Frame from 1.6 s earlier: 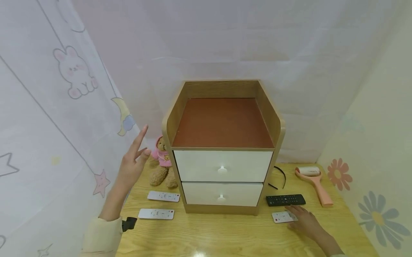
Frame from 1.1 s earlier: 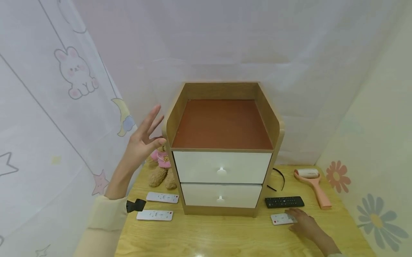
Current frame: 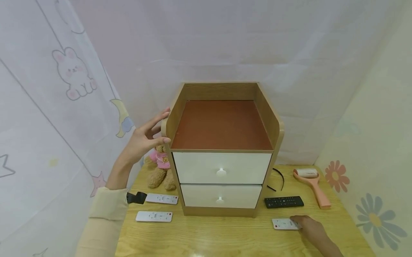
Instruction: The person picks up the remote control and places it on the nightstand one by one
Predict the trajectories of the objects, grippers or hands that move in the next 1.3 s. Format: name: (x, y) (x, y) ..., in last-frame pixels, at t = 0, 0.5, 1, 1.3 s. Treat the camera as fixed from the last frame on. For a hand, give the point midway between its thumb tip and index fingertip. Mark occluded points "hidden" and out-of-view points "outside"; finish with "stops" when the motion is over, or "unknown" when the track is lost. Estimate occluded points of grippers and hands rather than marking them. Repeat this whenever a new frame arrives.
white remote control: (288, 224) (289, 214) (290, 202) (292, 195)
right hand: (290, 224) (291, 217) (292, 205) (294, 199)

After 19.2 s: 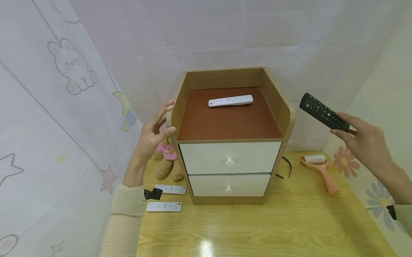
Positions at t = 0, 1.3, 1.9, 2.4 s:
black remote control: (324, 114) (302, 88) (283, 82) (263, 84)
right hand: (331, 124) (311, 96) (292, 88) (273, 86)

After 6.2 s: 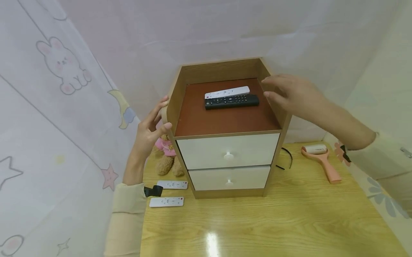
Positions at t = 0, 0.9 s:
right hand: (258, 89) (281, 99)

